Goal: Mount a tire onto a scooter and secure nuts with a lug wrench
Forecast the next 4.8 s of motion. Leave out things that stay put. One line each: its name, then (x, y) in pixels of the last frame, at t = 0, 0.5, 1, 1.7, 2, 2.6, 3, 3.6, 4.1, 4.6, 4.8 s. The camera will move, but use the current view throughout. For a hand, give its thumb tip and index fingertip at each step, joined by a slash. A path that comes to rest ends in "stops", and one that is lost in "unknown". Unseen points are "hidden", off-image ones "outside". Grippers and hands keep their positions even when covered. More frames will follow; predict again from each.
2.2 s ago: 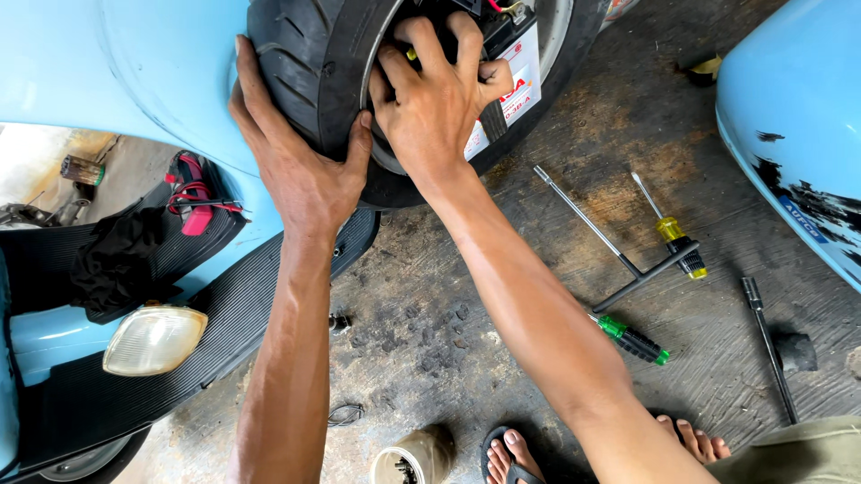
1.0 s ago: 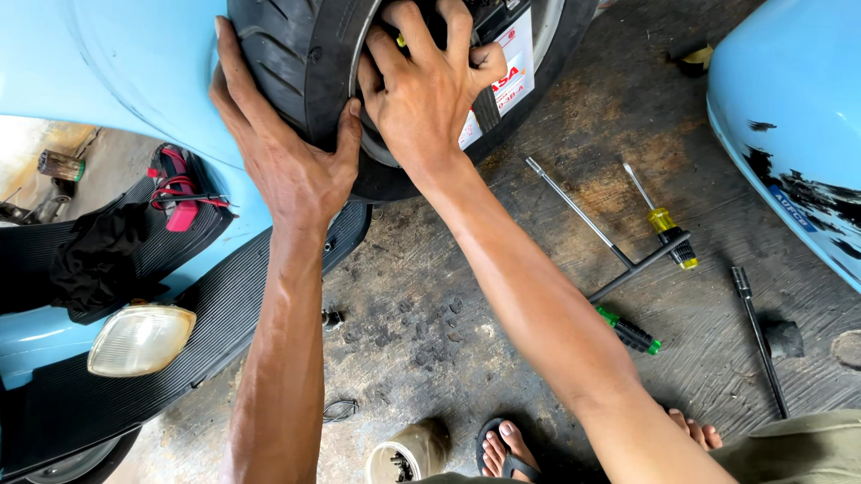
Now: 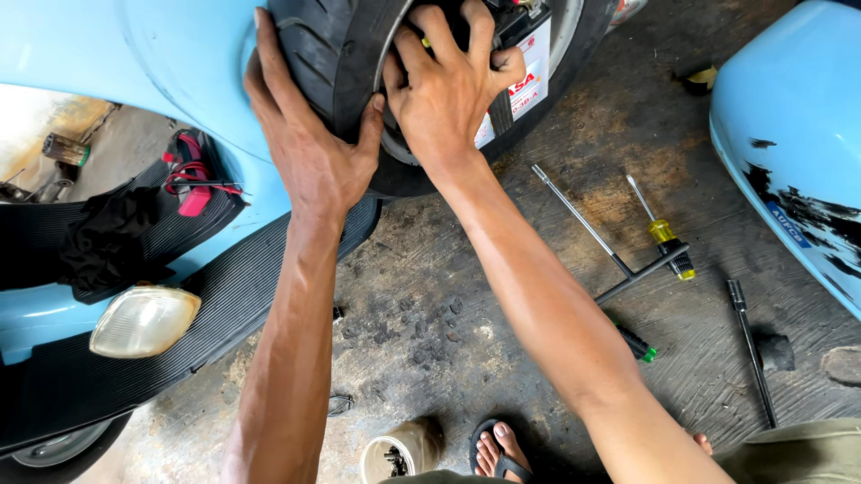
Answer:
black tire on silver rim: (437, 47) (433, 45) (432, 51) (426, 39) (426, 39) (426, 39) (426, 39) (448, 2) outside stops
small metal nut: hidden hidden hidden hidden (310, 256) hidden hidden outside hidden hidden hidden
left hand: (378, 99)/(258, 27) (377, 93)/(260, 40) (378, 90)/(258, 41) (315, 132)/(217, 82) (280, 214)/(276, 204) (309, 272)/(305, 267) (83, 62)/(89, 29) outside outside outside outside
right hand: (404, 41)/(402, 43) (404, 41)/(404, 44) (402, 41)/(400, 44) (398, 71)/(396, 51) (338, 225)/(332, 218) (328, 248)/(330, 238) outside outside outside outside outside

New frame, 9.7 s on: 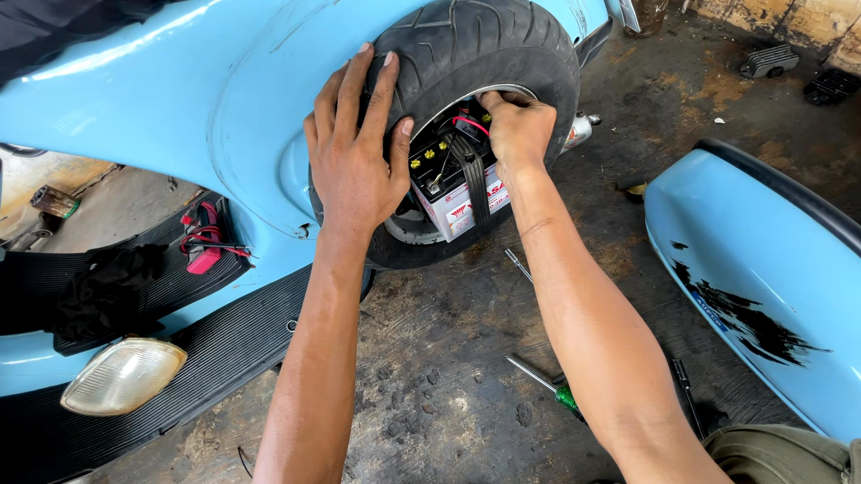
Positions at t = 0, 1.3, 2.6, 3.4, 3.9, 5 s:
black tire on silver rim: (445, 132) (445, 133) (445, 130) (442, 131) (443, 131) (430, 145)
left hand: (408, 115)/(392, 59) (408, 115)/(392, 60) (408, 114)/(391, 58) (409, 115)/(393, 59) (410, 114)/(392, 59) (407, 116)/(393, 90)

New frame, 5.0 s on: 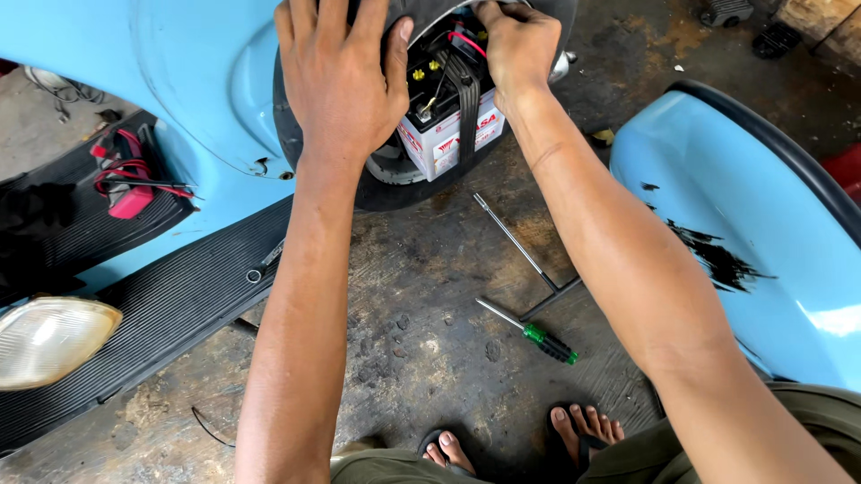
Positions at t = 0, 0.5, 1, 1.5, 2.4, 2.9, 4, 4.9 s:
black T-handle lug wrench: (653, 370) (653, 370) (653, 370) (653, 370) (653, 370) (653, 370) (653, 373) (609, 209)

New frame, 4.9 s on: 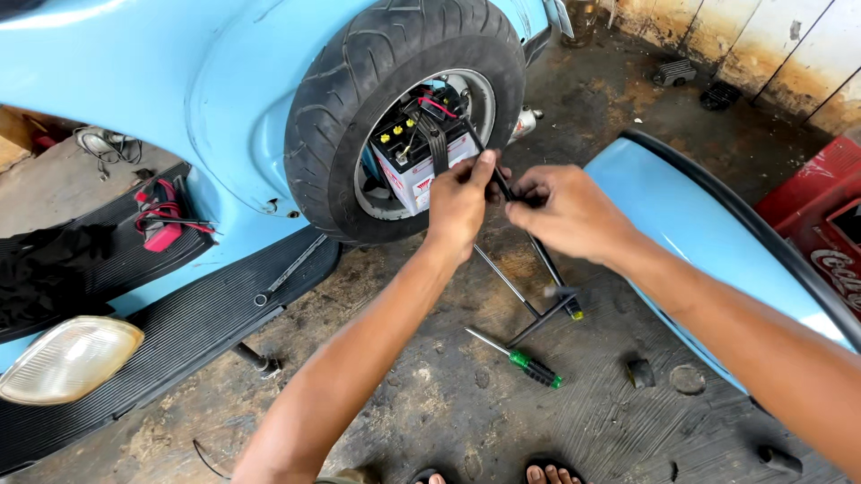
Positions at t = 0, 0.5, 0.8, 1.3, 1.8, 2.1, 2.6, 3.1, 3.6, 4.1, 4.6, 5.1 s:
black T-handle lug wrench: (518, 212) (513, 152) (505, 147) (505, 157) (512, 159) (514, 160) (518, 158) (515, 161) stops
left hand: (489, 154)/(502, 159) (494, 125)/(507, 136) (490, 115)/(504, 127) (489, 114)/(502, 115) (495, 113)/(507, 111) (496, 112)/(504, 119) (497, 109)/(509, 113) stops
right hand: (510, 209)/(509, 197) (508, 160)/(514, 163) (513, 149)/(516, 154) (508, 141)/(516, 148) (509, 160)/(534, 159) (509, 148)/(529, 153) (510, 144)/(522, 151) (507, 150)/(520, 143) (504, 148)/(519, 150) (507, 152)/(530, 148) (510, 148)/(528, 140) (500, 146)/(532, 149)

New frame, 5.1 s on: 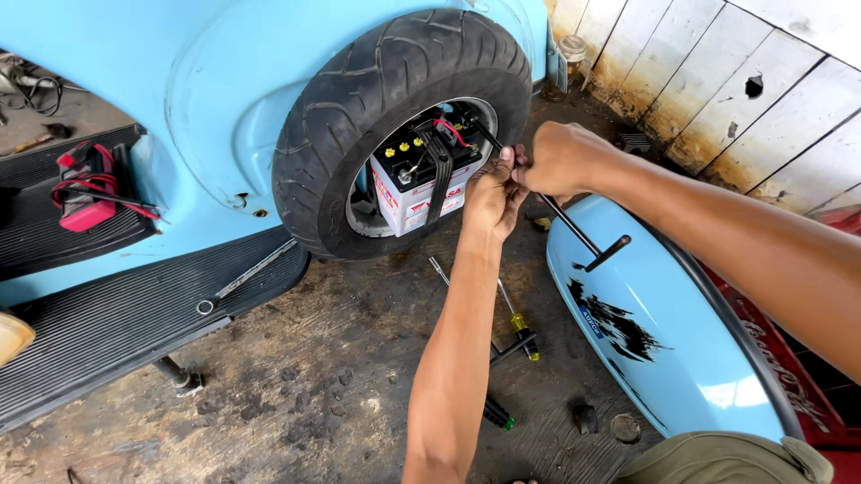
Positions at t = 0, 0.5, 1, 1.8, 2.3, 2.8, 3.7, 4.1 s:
black T-handle lug wrench: (541, 192) (541, 193) (542, 193) (548, 206) (561, 207) (555, 207) (559, 206) (550, 207)
left hand: (507, 143)/(520, 148) (507, 144)/(519, 151) (512, 161)/(542, 164) (510, 154)/(525, 158) (509, 144)/(525, 149) (511, 139)/(523, 151) stops
right hand: (516, 176)/(545, 185) (534, 195)/(551, 207) (535, 188)/(549, 204) (587, 264)/(593, 245) (639, 219)/(616, 272) (574, 284)/(609, 242) (608, 262)/(623, 277) (578, 272)/(604, 242)

